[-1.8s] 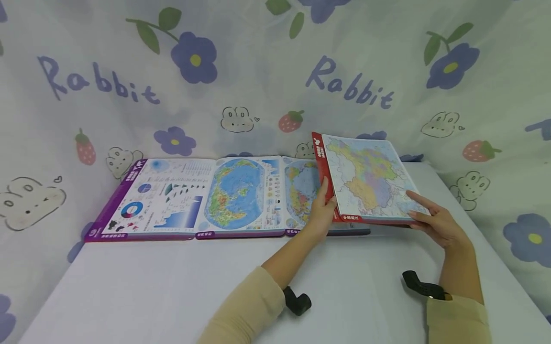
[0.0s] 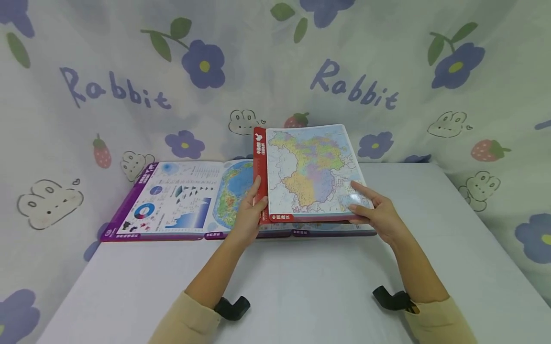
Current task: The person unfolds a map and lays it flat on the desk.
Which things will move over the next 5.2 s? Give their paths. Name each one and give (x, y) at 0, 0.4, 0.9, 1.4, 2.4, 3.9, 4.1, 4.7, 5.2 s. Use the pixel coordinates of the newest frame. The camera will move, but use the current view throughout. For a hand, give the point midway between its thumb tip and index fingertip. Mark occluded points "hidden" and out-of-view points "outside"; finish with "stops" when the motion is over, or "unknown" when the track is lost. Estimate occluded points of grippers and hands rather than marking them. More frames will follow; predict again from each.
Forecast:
red-bordered folding map of China: (310, 174) (300, 175) (292, 180) (282, 182) (270, 184) (250, 198) stops
left hand: (253, 185) (236, 190) (220, 194) (196, 193) (146, 189) (99, 207) (98, 208) (104, 219) (99, 222)
right hand: (344, 195) (336, 193) (339, 193) (343, 191) (360, 193) (356, 206) (355, 207) (350, 211) (351, 211)

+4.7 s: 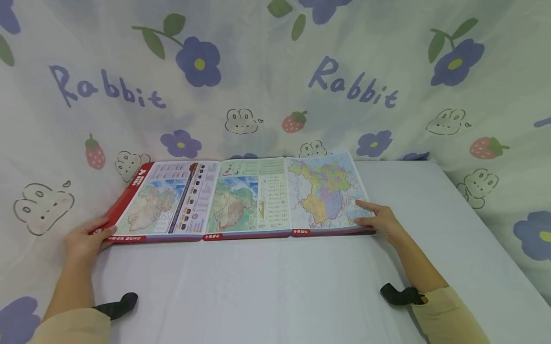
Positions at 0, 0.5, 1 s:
left hand: (99, 221) (94, 224) (90, 213)

